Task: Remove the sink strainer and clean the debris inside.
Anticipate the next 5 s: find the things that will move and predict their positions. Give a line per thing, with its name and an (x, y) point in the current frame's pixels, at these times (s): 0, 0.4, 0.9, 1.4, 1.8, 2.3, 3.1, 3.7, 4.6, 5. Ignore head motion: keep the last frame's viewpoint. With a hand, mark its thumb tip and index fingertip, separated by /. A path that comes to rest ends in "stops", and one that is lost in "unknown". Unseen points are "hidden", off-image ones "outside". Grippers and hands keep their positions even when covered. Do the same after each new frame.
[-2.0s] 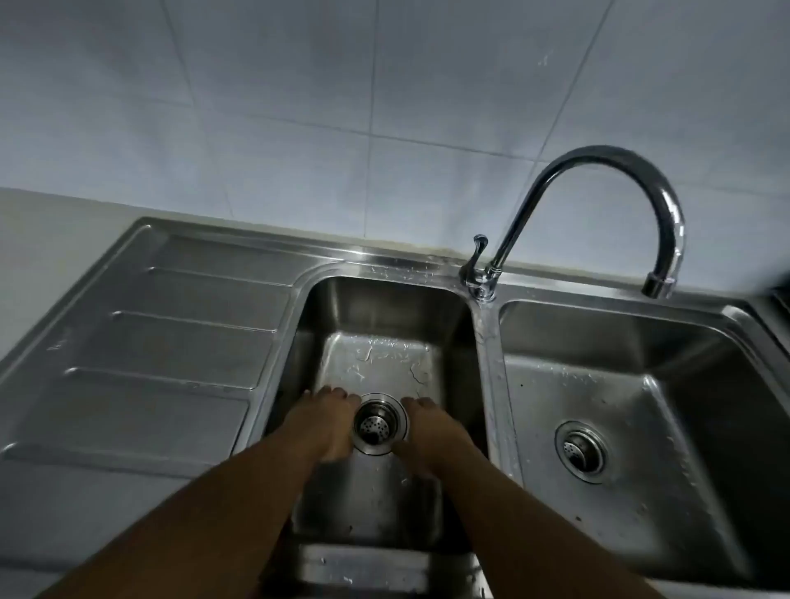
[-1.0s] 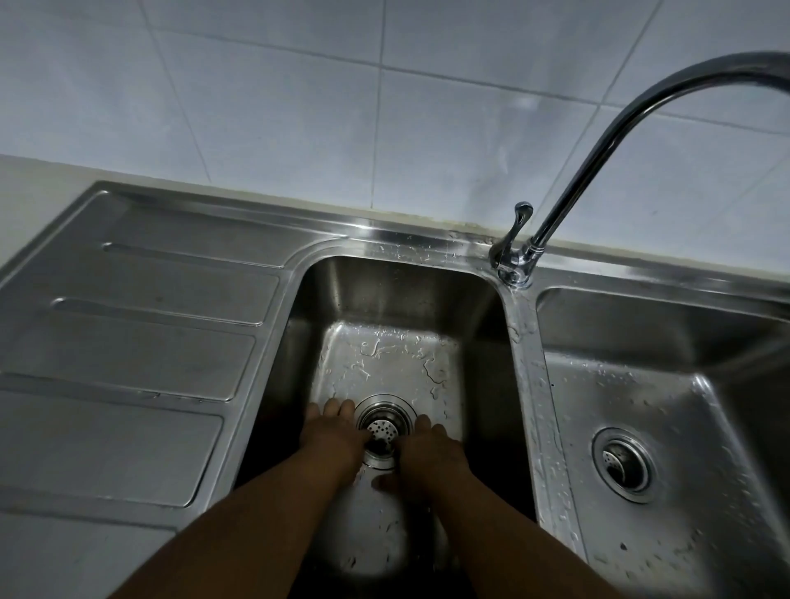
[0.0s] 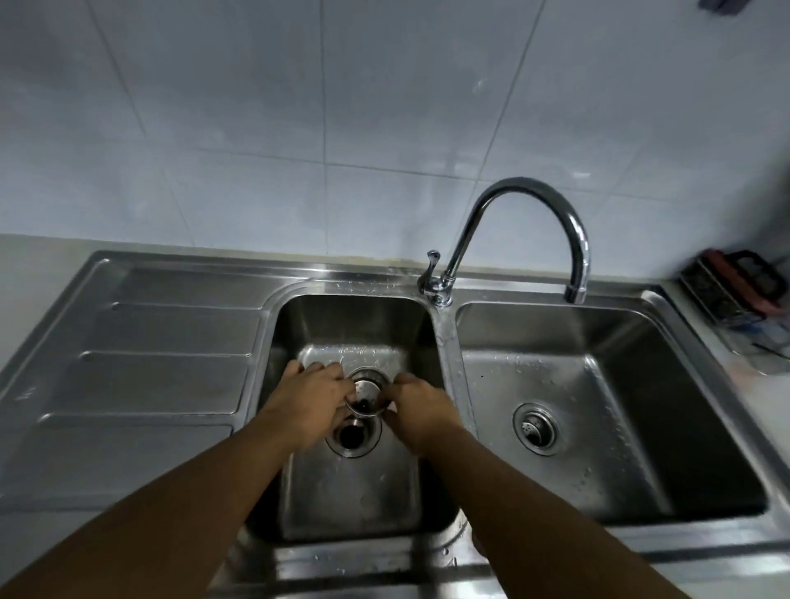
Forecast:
round metal sink strainer: (365, 393) (426, 362) (525, 375) (523, 390) (494, 400) (492, 406) stops
round metal sink strainer: (535, 429) (535, 429) (535, 429) (535, 429) (535, 429) (535, 429) (535, 429) (530, 431) (528, 455) (528, 461)
left hand: (352, 408)/(358, 391) (408, 380)/(413, 364) (502, 389)/(512, 372) (503, 404)/(506, 388) (471, 412)/(477, 397) (468, 421)/(473, 404) (536, 437)/(537, 423) (517, 458)/(522, 435) (512, 465)/(521, 449) (508, 489)/(516, 463)
right hand: (381, 408)/(377, 400) (443, 384)/(436, 370) (540, 397)/(536, 382) (543, 412)/(532, 396) (523, 421)/(504, 404) (519, 433)/(502, 409) (575, 455)/(558, 421) (568, 462)/(546, 438) (562, 489)/(542, 462) (565, 495)/(540, 467)

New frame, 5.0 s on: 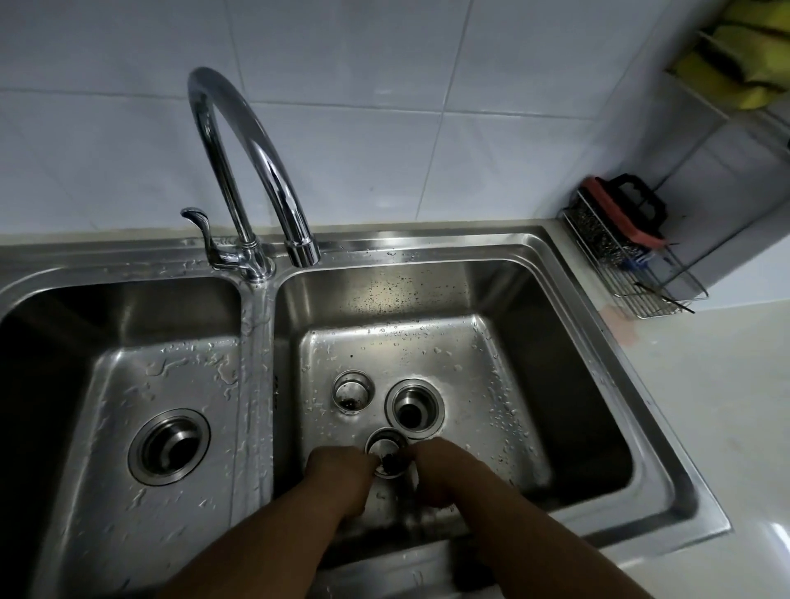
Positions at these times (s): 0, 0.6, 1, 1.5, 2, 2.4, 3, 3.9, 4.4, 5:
round metal sink strainer: (388, 453) (389, 458) (389, 458) (389, 458) (389, 458) (389, 458) (389, 458) (399, 456) (400, 454) (477, 422)
thin red-and-black pick stick: (664, 298) (664, 298) (664, 298) (664, 298) (660, 289) (669, 288) (590, 330) hidden hidden (522, 379)
left hand: (354, 494)/(375, 457) (389, 431)/(416, 385) (519, 410)/(535, 368) (629, 380)/(631, 340) (625, 366)/(622, 323) (624, 370)/(621, 330) (495, 411)/(501, 356) (386, 476)/(399, 430) (397, 459)/(411, 422) (467, 461)/(486, 386)
right hand: (421, 490)/(402, 458) (468, 436)/(461, 373) (653, 357)/(656, 327) (659, 319)/(686, 293) (669, 314)/(658, 304) (684, 322)/(669, 308) (595, 351)/(582, 334) (445, 441)/(437, 431) (445, 439)/(438, 428) (525, 416)/(521, 399)

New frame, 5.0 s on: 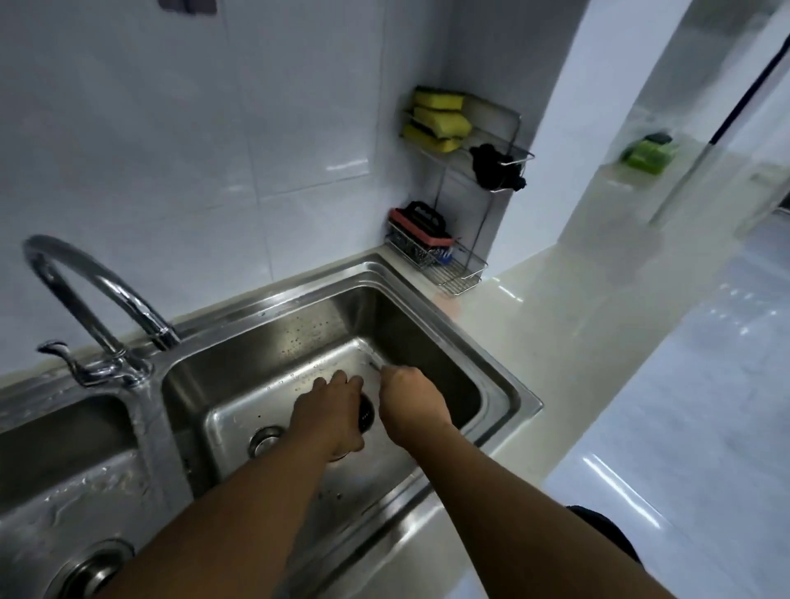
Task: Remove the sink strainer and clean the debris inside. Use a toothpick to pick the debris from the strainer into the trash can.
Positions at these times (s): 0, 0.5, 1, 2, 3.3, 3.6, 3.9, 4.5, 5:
round metal sink strainer: (362, 413) (520, 428) (682, 469) (669, 516) (663, 549) (665, 554) (656, 548) stops
thin red-and-black pick stick: (377, 367) (557, 387) (739, 462) (696, 535) (701, 574) (689, 573) (692, 573) (682, 571) (680, 567)
left hand: (363, 443)/(361, 384) (512, 464)/(512, 396) (656, 497)/(666, 438) (658, 542)/(667, 498) (646, 566)/(667, 529) (649, 572)/(669, 534) (641, 568)/(660, 529) stops
right hand: (387, 391)/(382, 381) (575, 416)/(568, 421) (767, 490)/(751, 503) (703, 540)/(696, 539) (722, 588)/(709, 592) (701, 577)/(688, 580) (709, 585)/(697, 588) (690, 573)/(678, 578) (697, 573)/(686, 585)

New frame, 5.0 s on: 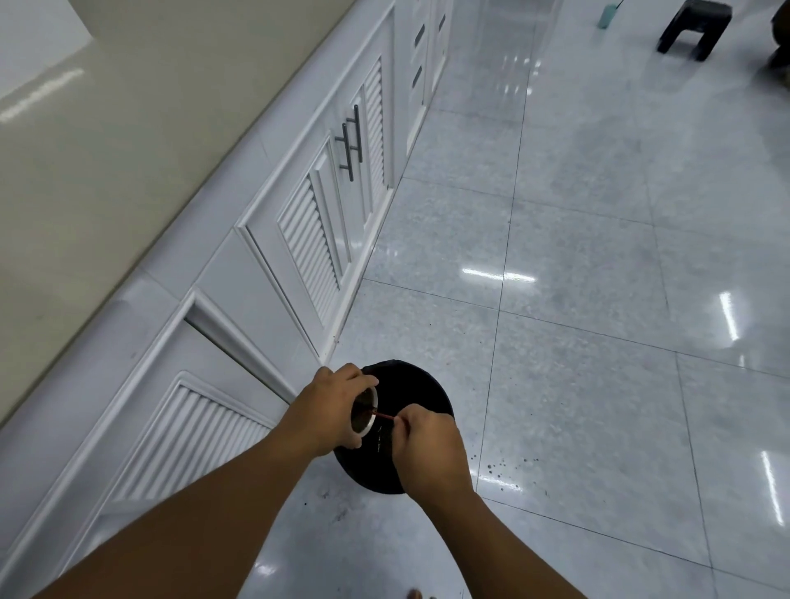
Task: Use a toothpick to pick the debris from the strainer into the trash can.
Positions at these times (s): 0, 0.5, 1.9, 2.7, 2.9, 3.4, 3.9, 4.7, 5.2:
round metal sink strainer: (364, 410) (356, 405) (350, 409) outside outside hidden outside outside outside
thin red-and-black pick stick: (383, 415) (383, 411) (382, 413) hidden hidden hidden outside outside outside
left hand: (362, 439)/(377, 376) (355, 433)/(369, 370) (358, 446)/(355, 373) outside unknown
right hand: (401, 409)/(398, 428) (412, 413)/(405, 426) (422, 420)/(410, 432) unknown

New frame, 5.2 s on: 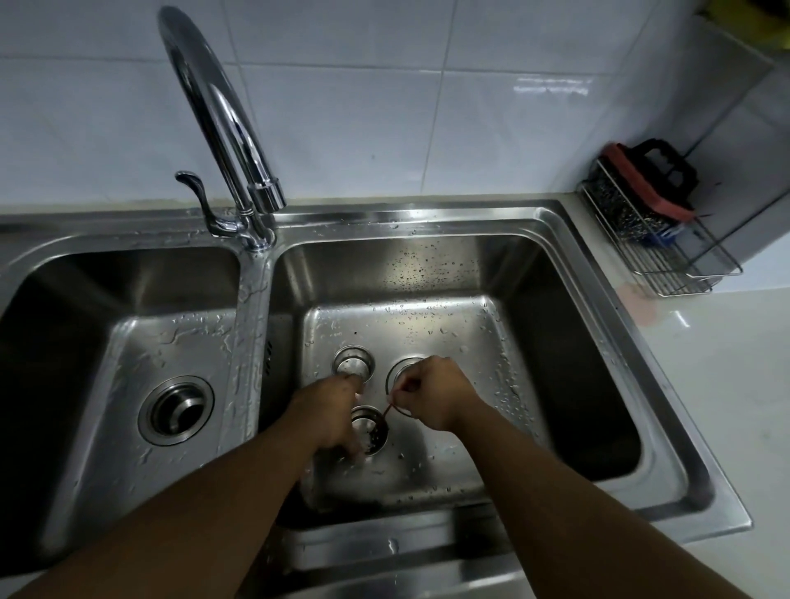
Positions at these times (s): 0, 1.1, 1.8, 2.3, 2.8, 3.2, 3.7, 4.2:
round metal sink strainer: (353, 366) (360, 365) (462, 363) outside outside outside outside outside
thin red-and-black pick stick: (388, 410) (402, 376) (523, 363) outside outside outside outside outside
left hand: (364, 460)/(362, 392) (370, 389)/(363, 338) (462, 410)/(487, 331) outside outside outside outside outside
right hand: (394, 395)/(397, 401) (427, 350)/(429, 357) (569, 349)/(570, 364) outside outside outside outside outside

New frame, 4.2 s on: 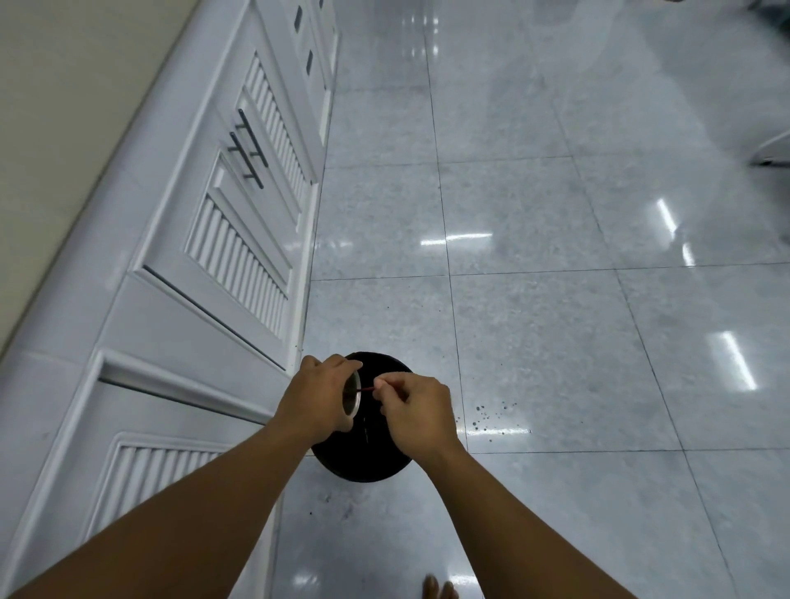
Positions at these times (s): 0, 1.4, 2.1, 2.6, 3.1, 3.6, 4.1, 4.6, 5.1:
round metal sink strainer: (351, 393) (315, 400) outside hidden hidden outside outside outside outside
thin red-and-black pick stick: (367, 389) (354, 399) outside hidden hidden outside outside outside outside
left hand: (352, 420)/(359, 359) (330, 433)/(318, 360) outside unknown
right hand: (380, 379)/(370, 385) (373, 377)/(361, 384) outside unknown

